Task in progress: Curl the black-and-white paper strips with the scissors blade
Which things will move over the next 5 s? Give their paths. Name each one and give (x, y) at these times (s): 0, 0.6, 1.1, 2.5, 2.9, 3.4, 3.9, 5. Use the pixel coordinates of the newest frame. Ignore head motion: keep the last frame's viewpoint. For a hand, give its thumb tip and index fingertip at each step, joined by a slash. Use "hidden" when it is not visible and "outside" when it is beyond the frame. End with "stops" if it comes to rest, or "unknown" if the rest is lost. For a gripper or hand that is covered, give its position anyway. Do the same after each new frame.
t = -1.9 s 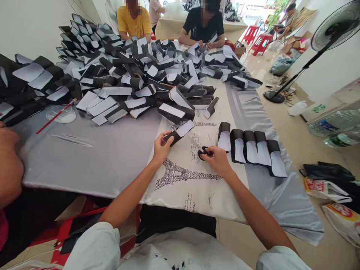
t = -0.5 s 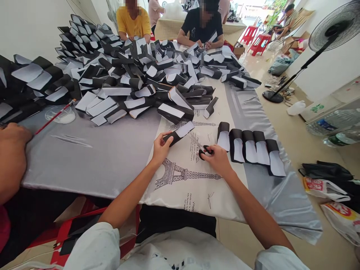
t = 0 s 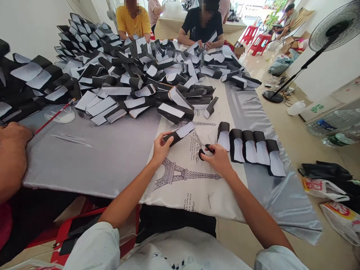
black-handled scissors: (202, 146) (201, 146) (201, 147) (195, 148) (196, 148) (195, 149) (197, 150) (199, 147)
right hand: (202, 153)/(207, 153) (201, 153)/(206, 153) (202, 153)/(206, 154) (198, 155)/(202, 158) (196, 156)/(199, 157) (197, 156)/(201, 159) (198, 154)/(203, 159) (200, 152)/(206, 159)

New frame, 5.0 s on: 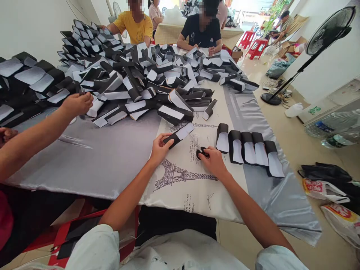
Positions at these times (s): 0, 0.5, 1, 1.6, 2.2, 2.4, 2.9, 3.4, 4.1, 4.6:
black-and-white paper strip: (179, 135) (180, 135) (178, 134) (178, 134) (179, 134) (179, 134) (179, 134) (178, 134) (179, 134) (186, 138)
black-handled scissors: (199, 149) (200, 146) (203, 144) (205, 143) (203, 143) (202, 143) (204, 142) (204, 143) (211, 138) (210, 142)
left hand: (175, 139)/(172, 135) (175, 140)/(173, 135) (173, 138)/(171, 134) (168, 136)/(169, 133) (170, 136)/(173, 135) (169, 137)/(172, 135) (170, 137)/(173, 135) (169, 136)/(173, 135) (169, 136)/(172, 135) (176, 142)/(178, 140)
right hand: (200, 154)/(206, 160) (200, 153)/(205, 157) (203, 151)/(210, 158) (204, 150)/(211, 157) (202, 150)/(209, 158) (202, 152)/(205, 152) (204, 150)/(207, 152) (204, 149)/(208, 154) (210, 146)/(215, 156) (205, 147)/(206, 155)

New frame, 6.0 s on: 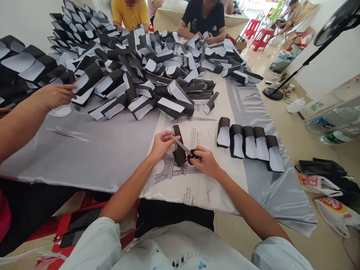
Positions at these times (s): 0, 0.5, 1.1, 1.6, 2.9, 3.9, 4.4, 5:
black-and-white paper strip: (178, 146) (175, 148) (169, 149) (168, 150) stops
black-handled scissors: (187, 151) (195, 146) stops
right hand: (190, 158)/(197, 162) (197, 152)/(203, 156) (197, 153)/(204, 159) (197, 154)/(201, 158) (197, 153)/(203, 159) stops

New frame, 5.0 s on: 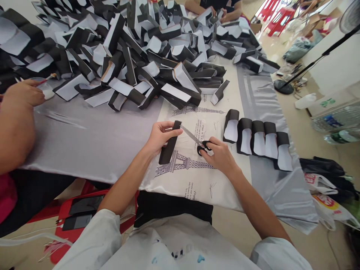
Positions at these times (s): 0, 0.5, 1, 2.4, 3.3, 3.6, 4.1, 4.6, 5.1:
black-and-white paper strip: (169, 143) (169, 142) (169, 144) (185, 121) (181, 119) stops
black-handled scissors: (199, 143) (207, 135) (202, 139) (201, 142) (200, 137) (199, 139) (198, 141) (202, 138) (206, 136)
left hand: (185, 133)/(180, 129) (184, 132)/(179, 128) (179, 126)/(174, 130) (178, 130)/(180, 117) (175, 129)/(175, 117) stops
right hand: (202, 148)/(208, 154) (208, 143)/(212, 150) (205, 144)/(209, 152) (201, 146)/(206, 151) (202, 144)/(205, 144) (199, 146)/(205, 147) (196, 148)/(203, 146) (201, 144)/(206, 145) (205, 141)/(209, 143)

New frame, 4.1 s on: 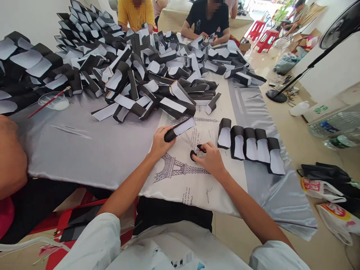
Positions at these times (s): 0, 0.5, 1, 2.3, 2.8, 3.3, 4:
black-and-white paper strip: (179, 129) (179, 129) (179, 129) (178, 129) (177, 129) (168, 127) (167, 126)
black-handled scissors: (195, 148) (198, 145) (201, 143) (205, 138) (206, 138) (198, 145) (199, 142)
left hand: (174, 138)/(174, 128) (174, 138)/(175, 127) (173, 138)/(174, 128) (173, 138)/(174, 128) (175, 137)/(167, 122) (165, 127)/(159, 120) (164, 125)/(161, 121)
right hand: (193, 154)/(199, 152) (198, 151)/(203, 151) (201, 148)/(205, 149) (205, 145)/(209, 146) (206, 144)/(210, 146) (199, 151)/(204, 151) (200, 149)/(206, 152)

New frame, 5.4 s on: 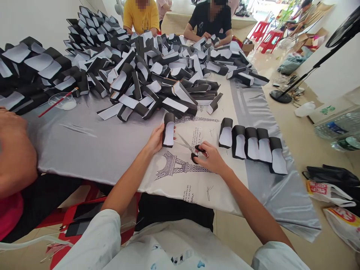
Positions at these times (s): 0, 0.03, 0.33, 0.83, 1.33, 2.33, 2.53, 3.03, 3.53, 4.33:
left hand: (165, 121)/(172, 125) (166, 122)/(172, 125) (167, 122)/(175, 127) (168, 123)/(176, 129) (169, 123)/(176, 130) (170, 124)/(178, 131) stops

